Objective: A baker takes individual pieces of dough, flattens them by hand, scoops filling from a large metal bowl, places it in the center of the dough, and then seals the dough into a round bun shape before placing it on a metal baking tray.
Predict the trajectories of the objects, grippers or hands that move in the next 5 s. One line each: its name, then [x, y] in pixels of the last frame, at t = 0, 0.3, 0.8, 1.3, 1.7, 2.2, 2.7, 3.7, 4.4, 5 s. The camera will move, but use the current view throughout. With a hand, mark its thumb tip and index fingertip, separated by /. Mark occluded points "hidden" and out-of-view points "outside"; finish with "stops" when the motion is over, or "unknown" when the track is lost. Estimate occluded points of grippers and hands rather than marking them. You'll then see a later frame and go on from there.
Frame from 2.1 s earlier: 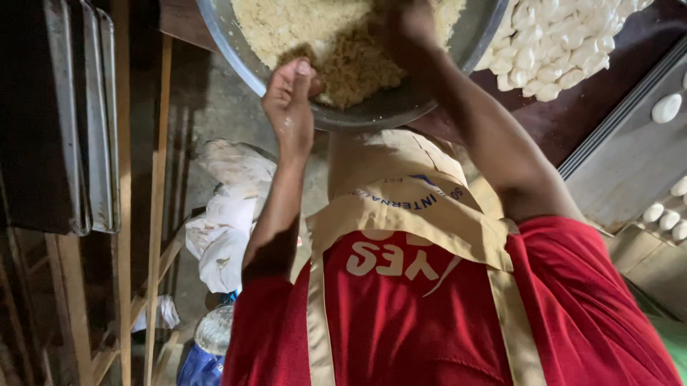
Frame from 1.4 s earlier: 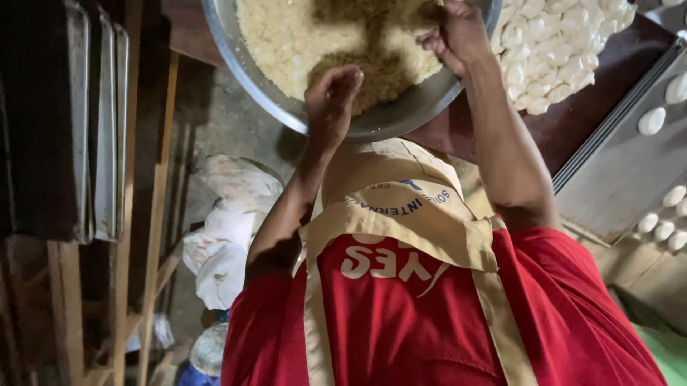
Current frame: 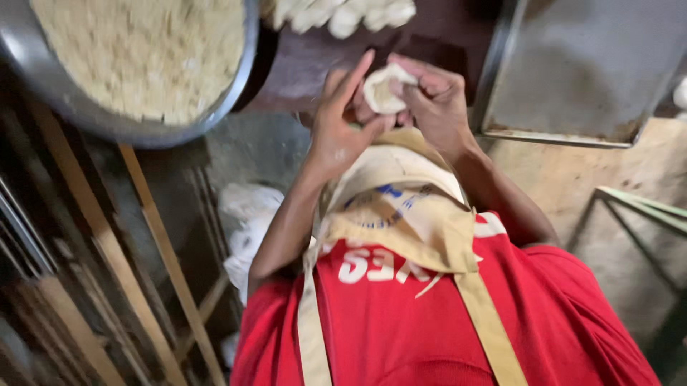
white dough piece: [386, 88] [418, 118] [391, 85] [414, 94] [421, 80] [421, 77] [422, 77] hidden hidden hidden
left hand: [390, 117]/[368, 52] [428, 129]/[421, 98] [380, 98]/[376, 108] [409, 116]/[411, 79] [402, 92]/[406, 73] [412, 79]/[414, 81] [399, 109]/[415, 80] [422, 35]/[423, 32] [393, 53]/[393, 50] [318, 87]/[323, 78]
right hand: [392, 83]/[390, 62] [427, 142]/[432, 94] [390, 110]/[391, 88] [419, 104]/[427, 70] [426, 77]/[430, 78] [418, 96]/[421, 79] [403, 120]/[410, 86] unknown

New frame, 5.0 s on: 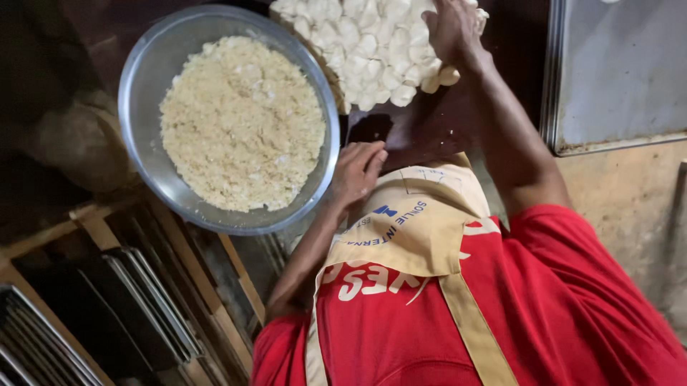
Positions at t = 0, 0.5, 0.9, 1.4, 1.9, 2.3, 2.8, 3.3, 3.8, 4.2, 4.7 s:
white dough piece: hidden hidden [441, 96] [374, 133] [285, 92] [292, 92] [287, 132] [292, 154] [368, 144] [463, 127] [451, 129]
left hand: [384, 155]/[386, 145] [415, 113]/[418, 112] [429, 100]/[427, 89] [364, 128]/[363, 123] [226, 222]/[253, 187] [235, 202]/[254, 188] [291, 146]/[287, 129] [285, 160]/[282, 142] [362, 150]/[353, 133] [449, 132]/[457, 114] [458, 139]/[448, 111]
right hand: [431, 13]/outside [419, 29]/[420, 16] [459, 89]/[457, 78] [379, 139]/[372, 135] [288, 107]/[301, 105] [295, 99]/[285, 88] [294, 128]/[296, 136] [298, 164]/[286, 138] [375, 143]/[360, 128] [468, 133]/[458, 108] [461, 151]/[456, 110]

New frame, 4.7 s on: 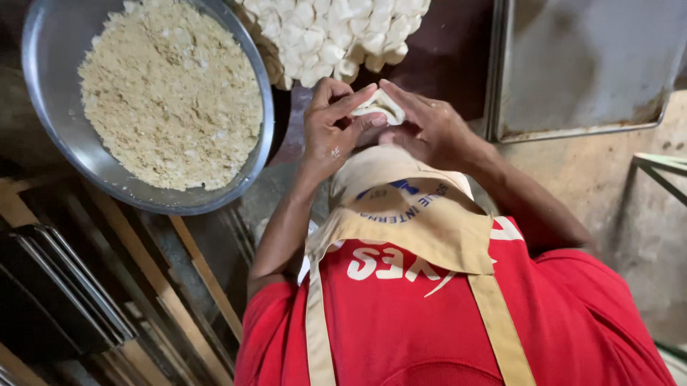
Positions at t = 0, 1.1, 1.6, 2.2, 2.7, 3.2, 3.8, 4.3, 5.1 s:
white dough piece: [377, 107] [490, 97] [423, 87] [439, 72] [439, 76] [524, 51] hidden hidden outside
left hand: [384, 117]/[372, 87] [468, 124]/[464, 91] [415, 90]/[419, 81] [421, 88]/[427, 75] [420, 88]/[430, 65] [376, 100]/[379, 91] [408, 102]/[403, 99] [391, 110]/[387, 102] [371, 64]/[379, 55]
right hand: [388, 130]/[383, 87] [474, 112]/[483, 84] [429, 86]/[434, 83] [423, 120]/[427, 85] [446, 79]/[441, 69] [521, 68]/[528, 58] outside outside [398, 91]/[394, 70]

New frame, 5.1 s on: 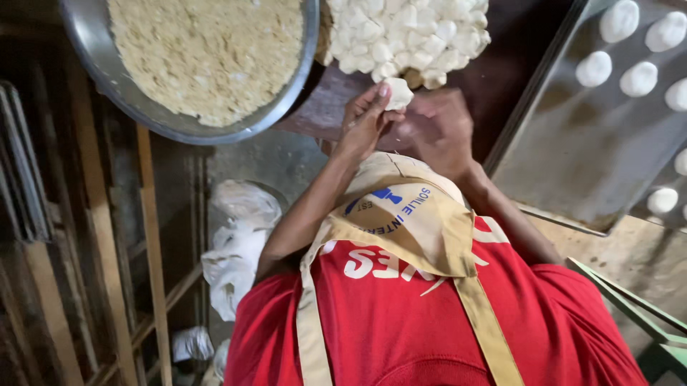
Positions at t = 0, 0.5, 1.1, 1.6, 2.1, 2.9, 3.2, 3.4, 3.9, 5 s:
white dough piece: [396, 93] [373, 105] [339, 40] outside [300, 20] [253, 70] [254, 62] [287, 88] [345, 111] [412, 140]
left hand: [387, 89]/[397, 84] [367, 97]/[366, 94] [156, 119]/[195, 107] [180, 96]/[207, 100] [200, 76]/[221, 81] [244, 71]/[242, 58] [250, 76]/[245, 51] [284, 88]/[269, 68] [336, 117]/[336, 93] [411, 156]/[410, 152]
right hand: [400, 124]/[404, 105] [377, 108]/[372, 111] [322, 10]/outside outside [302, 27]/[307, 11] [259, 73]/[258, 76] [248, 72]/[249, 49] [293, 93]/[283, 60] [350, 110]/[344, 87] [398, 154]/[412, 134]

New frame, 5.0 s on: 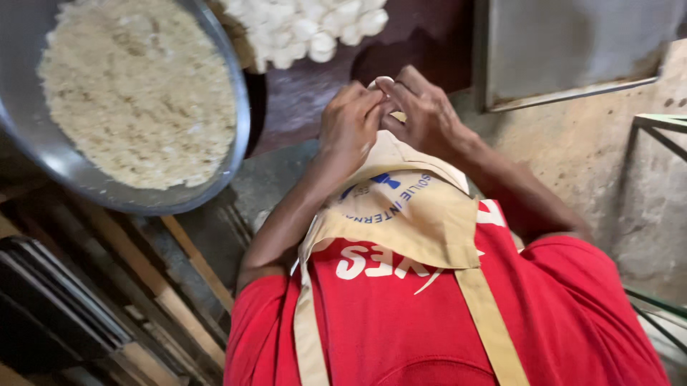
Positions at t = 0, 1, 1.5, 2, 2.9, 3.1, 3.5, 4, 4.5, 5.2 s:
white dough piece: [382, 86] [405, 61] [412, 54] [411, 57] outside hidden hidden hidden outside outside
white dough piece: hidden hidden hidden hidden hidden hidden hidden hidden [345, 54] [253, 114]
left hand: [390, 103]/[387, 100] [405, 68]/[407, 60] [393, 83]/[399, 54] [388, 81]/[388, 55] [372, 79]/[370, 75] [372, 93]/[366, 91] [348, 98]/[346, 94] [314, 86]/[323, 76] [337, 53]/[342, 38] [215, 130]/[233, 110]
right hand: [376, 108]/[378, 80] [412, 73]/[412, 49] [397, 115]/[401, 69] [422, 49]/[424, 32] outside [486, 7]/outside outside [335, 44]/[335, 39] [350, 53]/[342, 33] [265, 97]/[265, 104]

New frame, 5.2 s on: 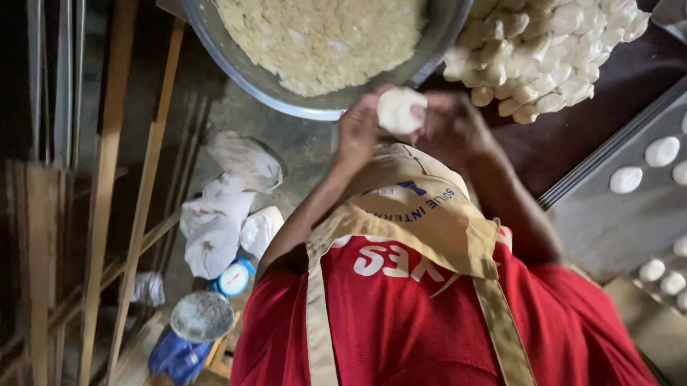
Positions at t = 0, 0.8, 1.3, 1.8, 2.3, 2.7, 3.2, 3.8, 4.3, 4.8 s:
white dough piece: [401, 110] outside [367, 54] [365, 66] [392, 65] [393, 66] [377, 37] [423, 105] [461, 118] [435, 98]
left hand: [371, 96]/[392, 93] [278, 75]/[290, 75] [353, 63]/[363, 41] [358, 79]/[356, 45] [381, 61]/[384, 42] [386, 62]/[379, 41] [365, 72]/[353, 10] [419, 121]/[431, 89] [442, 133]/[450, 111] [350, 40]/[356, 31]
right hand: [419, 107]/[410, 110] outside [373, 59]/[369, 59] [369, 90]/[374, 48] [395, 70]/[389, 53] [396, 70]/[397, 73] [384, 35]/[374, 28] [430, 116]/[430, 114] [477, 122]/[468, 101] [456, 102]/[445, 87]

